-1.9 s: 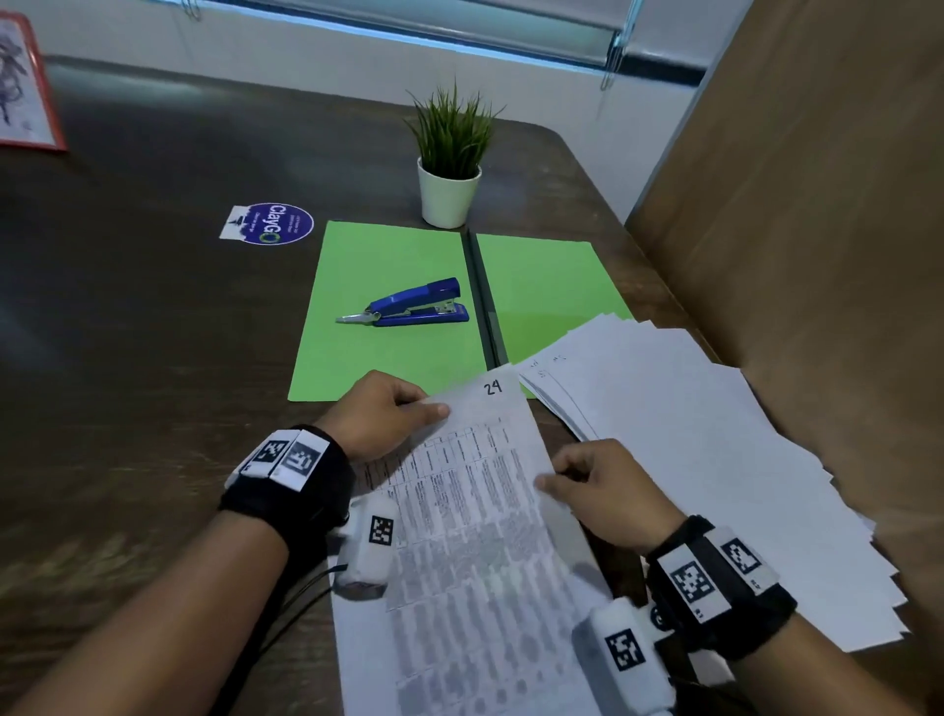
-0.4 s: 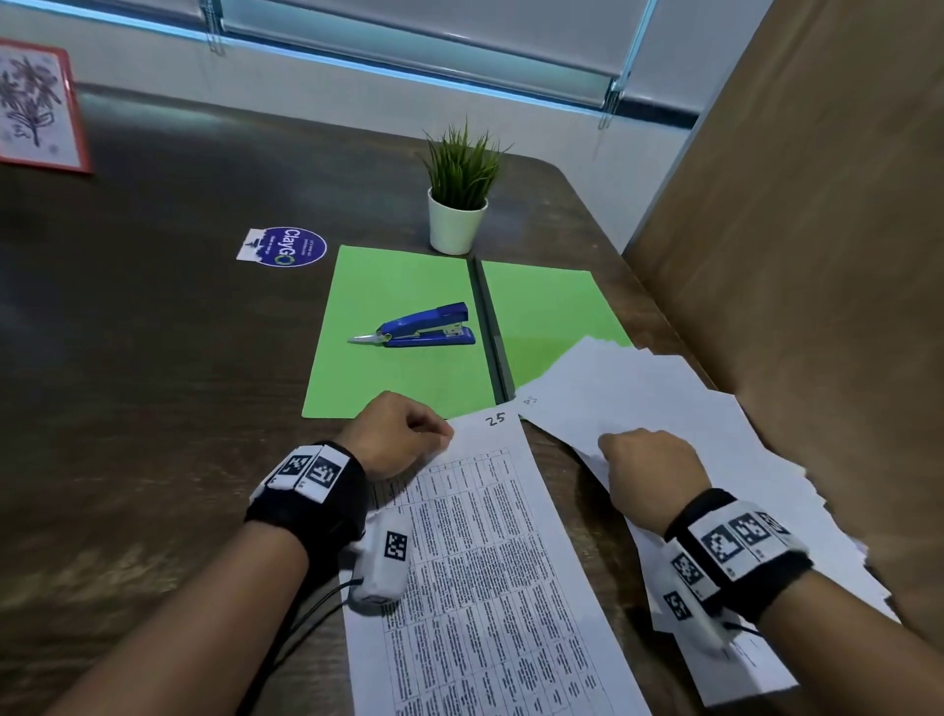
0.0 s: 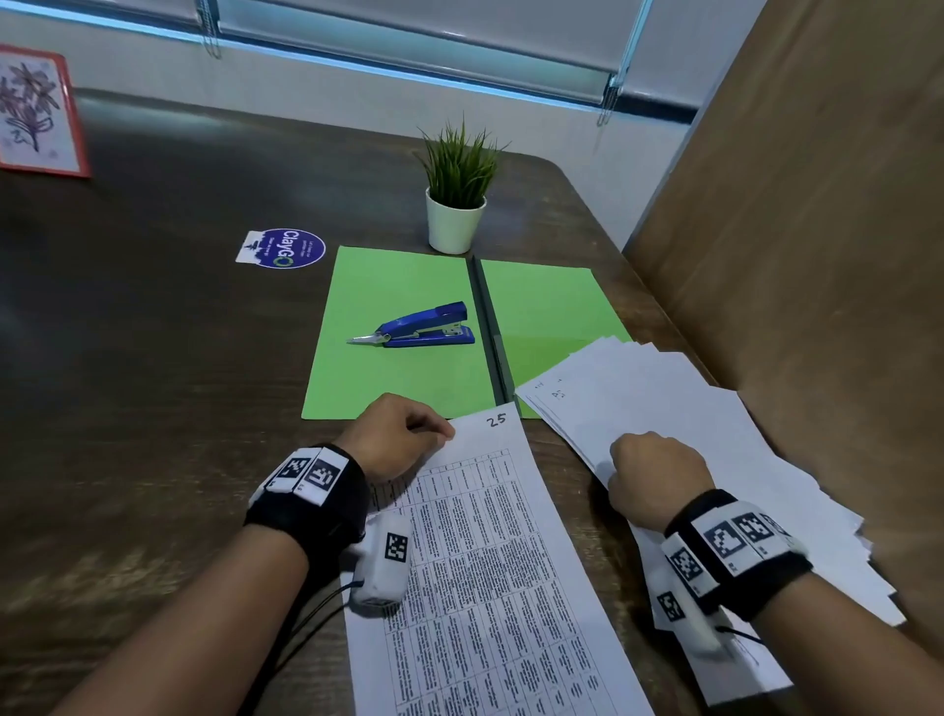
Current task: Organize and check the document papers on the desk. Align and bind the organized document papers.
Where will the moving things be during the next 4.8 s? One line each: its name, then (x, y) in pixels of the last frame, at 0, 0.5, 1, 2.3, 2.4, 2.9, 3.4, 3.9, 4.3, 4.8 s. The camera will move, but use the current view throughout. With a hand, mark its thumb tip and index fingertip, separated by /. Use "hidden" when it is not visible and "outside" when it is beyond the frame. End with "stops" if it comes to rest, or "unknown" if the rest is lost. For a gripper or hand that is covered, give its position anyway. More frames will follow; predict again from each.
printed sheet numbered 25: (481, 576) (477, 569) (533, 512) hidden hidden hidden hidden hidden hidden hidden
stack of white printed papers: (723, 465) (723, 465) (723, 465) (695, 489) (692, 487) (698, 478) (704, 487) (692, 492) (654, 485) (610, 518)
left hand: (440, 435)/(453, 438) (446, 423)/(454, 414) (440, 394)/(434, 361) (610, 414)/(579, 394) (614, 419)/(558, 394) (628, 407)/(567, 394) (612, 415)/(553, 395) (604, 424)/(562, 396) (536, 408)/(530, 399) (521, 433)/(513, 415)
right hand: (619, 469)/(632, 476) (530, 473)/(545, 498) (581, 453)/(641, 469) (701, 400)/(729, 406) (694, 400)/(719, 410) (655, 380)/(695, 367) (662, 384)/(693, 392) (720, 404)/(713, 399) (730, 402)/(730, 395) (672, 430)/(674, 439)

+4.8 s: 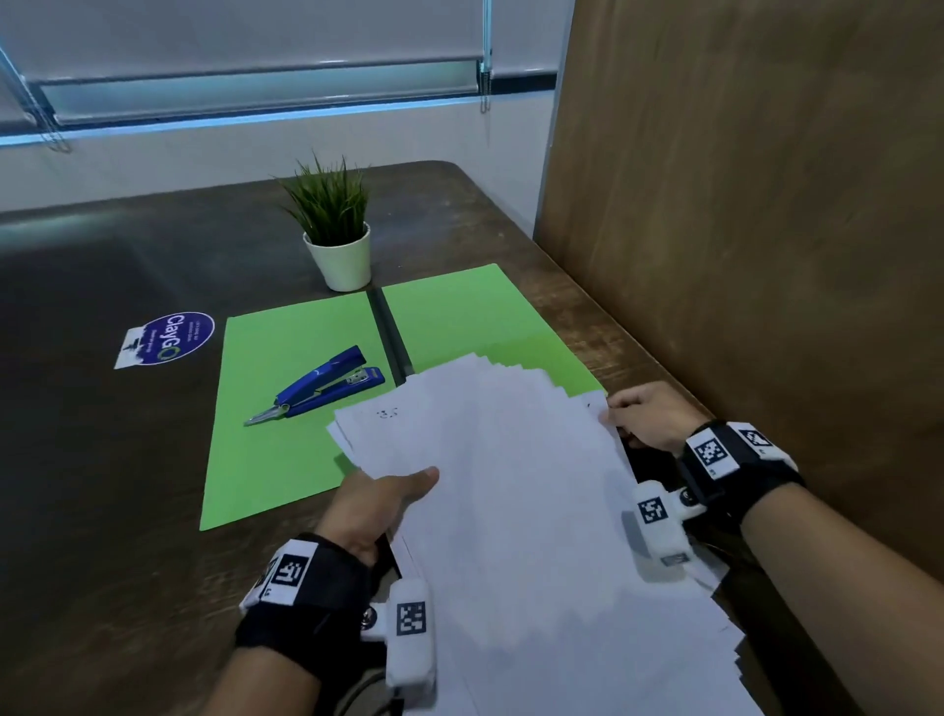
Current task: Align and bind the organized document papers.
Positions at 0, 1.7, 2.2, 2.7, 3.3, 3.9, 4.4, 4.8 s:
stack of white printed papers: (538, 546) (534, 534) (508, 364) (472, 467) (472, 508) (497, 550) (497, 533) (503, 551)
left hand: (438, 474)/(430, 454) (464, 456)/(461, 440) (366, 309)/(412, 322) (314, 398)/(346, 395) (411, 509)/(418, 488) (432, 533)/(439, 518) (352, 513)/(373, 523) (370, 547)/(385, 545)
right hand: (601, 417)/(605, 426) (564, 468)/(558, 453) (569, 322)/(566, 308) (577, 422)/(552, 373) (583, 488)/(580, 468) (590, 410)/(610, 413) (628, 460)/(630, 453) (597, 469)/(593, 462)

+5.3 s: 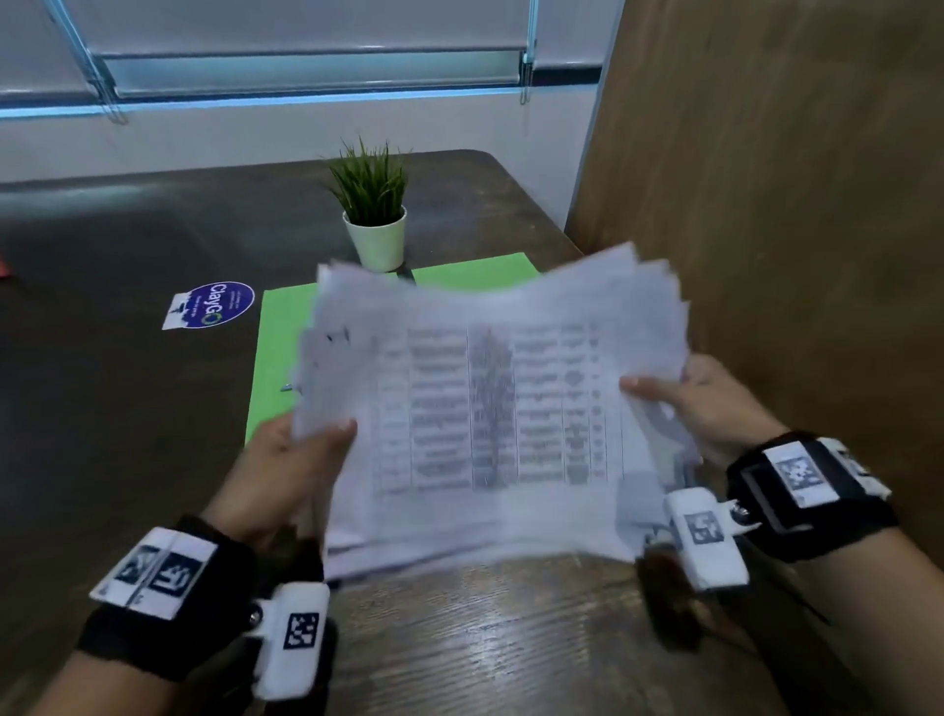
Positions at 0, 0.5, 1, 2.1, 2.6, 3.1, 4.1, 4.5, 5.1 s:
stack of white printed papers: (494, 413) (479, 407) (489, 381) (446, 333) (471, 487) (455, 383) (429, 246) (458, 294) (506, 298)
left hand: (349, 429)/(360, 433) (332, 404)/(337, 389) (352, 397)/(356, 388) (365, 367)/(398, 363) (413, 427)/(406, 414) (369, 328)/(357, 297) (392, 308)/(388, 313) (408, 328)/(397, 313) (392, 329)/(386, 346)
right hand: (619, 386)/(610, 369) (619, 407)/(605, 373) (596, 412)/(594, 367) (546, 449)/(537, 432) (546, 459)/(541, 427) (536, 350)/(528, 325) (535, 298)/(521, 293) (539, 329)/(532, 304) (629, 211)/(705, 112)

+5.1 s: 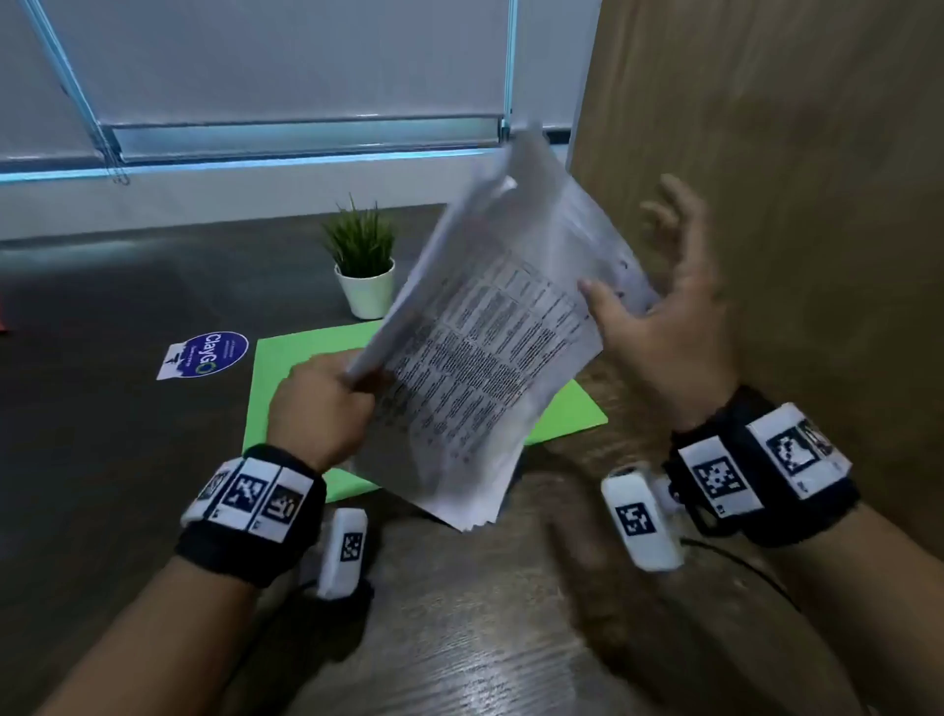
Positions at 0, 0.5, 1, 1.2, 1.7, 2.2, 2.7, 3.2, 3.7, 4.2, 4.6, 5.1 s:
stack of white printed papers: (484, 347) (471, 413) (431, 290) (439, 373) (450, 363) (442, 304) (440, 313) (432, 336) (456, 380) (502, 373) (486, 373) (468, 405)
left hand: (381, 376)/(376, 391) (370, 346)/(294, 257) (390, 349)/(366, 317) (399, 390)/(382, 351) (382, 279)/(372, 260) (398, 338)/(389, 320) (397, 370)/(385, 356) (395, 406)/(382, 380) (398, 357)/(397, 352) (358, 359)/(333, 355) (351, 373)/(344, 356) (341, 391)/(330, 373)
right hand: (585, 272)/(643, 192) (529, 362)/(531, 386) (514, 338)/(516, 323) (515, 379)/(510, 354) (515, 333)/(512, 296) (499, 354)/(490, 337) (501, 391)/(492, 375) (499, 418)/(494, 411) (544, 250)/(544, 213) (608, 287)/(619, 305) (605, 351)/(601, 345) (583, 434)/(578, 400)

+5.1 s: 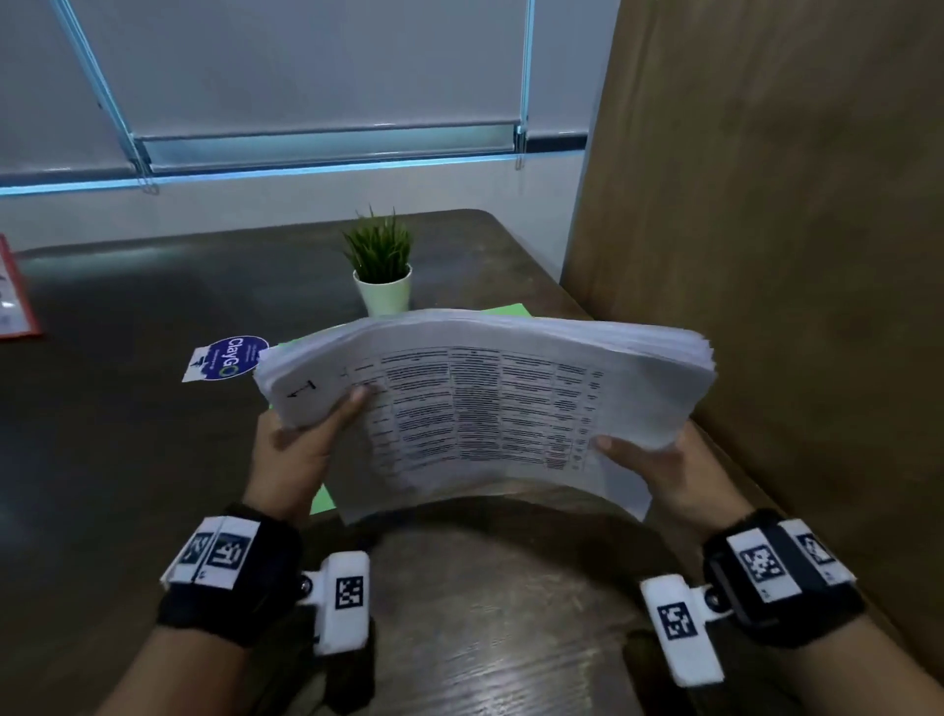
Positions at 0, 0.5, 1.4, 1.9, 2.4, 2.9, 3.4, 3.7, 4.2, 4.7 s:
stack of white printed papers: (484, 410) (491, 460) (499, 464) (485, 397) (495, 433) (536, 401) (481, 438) (466, 414) (469, 413) (444, 384)
left hand: (359, 396)/(349, 378) (326, 353)/(325, 413) (316, 384)/(339, 404) (368, 386)/(354, 385) (387, 417)/(388, 410) (390, 418)/(383, 413) (357, 402)/(374, 407) (344, 394)/(337, 381) (359, 427)/(350, 407) (354, 418)/(354, 415)
right hand: (599, 441)/(594, 407) (592, 460)/(590, 417) (599, 466)/(591, 425) (592, 405)/(589, 376) (608, 367)/(629, 307) (373, 428)/(354, 325) (576, 385)/(625, 343) (580, 405)/(574, 378) (574, 441)/(568, 399) (589, 430)/(582, 432)

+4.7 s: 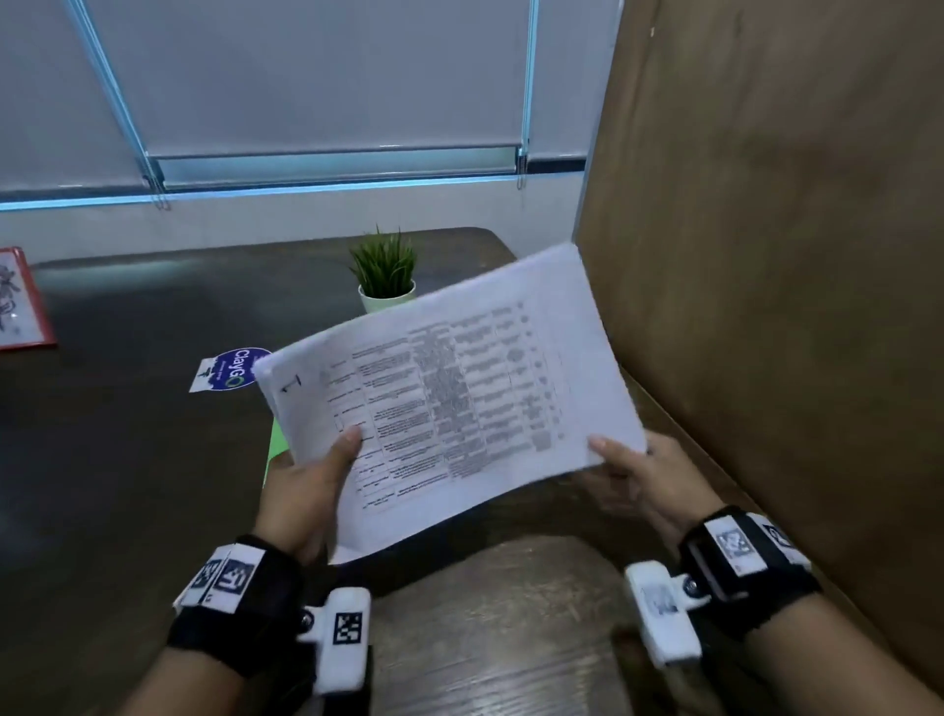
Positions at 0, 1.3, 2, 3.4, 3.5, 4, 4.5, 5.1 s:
stack of white printed papers: (447, 396) (449, 348) (441, 403) (434, 398) (477, 402) (487, 351) (493, 398) (491, 440)
left hand: (360, 427)/(360, 424) (407, 412)/(417, 398) (403, 466)/(406, 464) (413, 465)/(402, 481) (409, 462)/(391, 487) (400, 421)/(401, 409) (358, 402)/(369, 399) (417, 494)/(410, 465)
right hand: (587, 441)/(580, 444) (506, 380)/(494, 364) (493, 482)/(482, 468) (481, 486)/(484, 477) (500, 442)/(503, 427) (562, 362)/(553, 348) (606, 419)/(594, 385) (588, 451)/(579, 426)

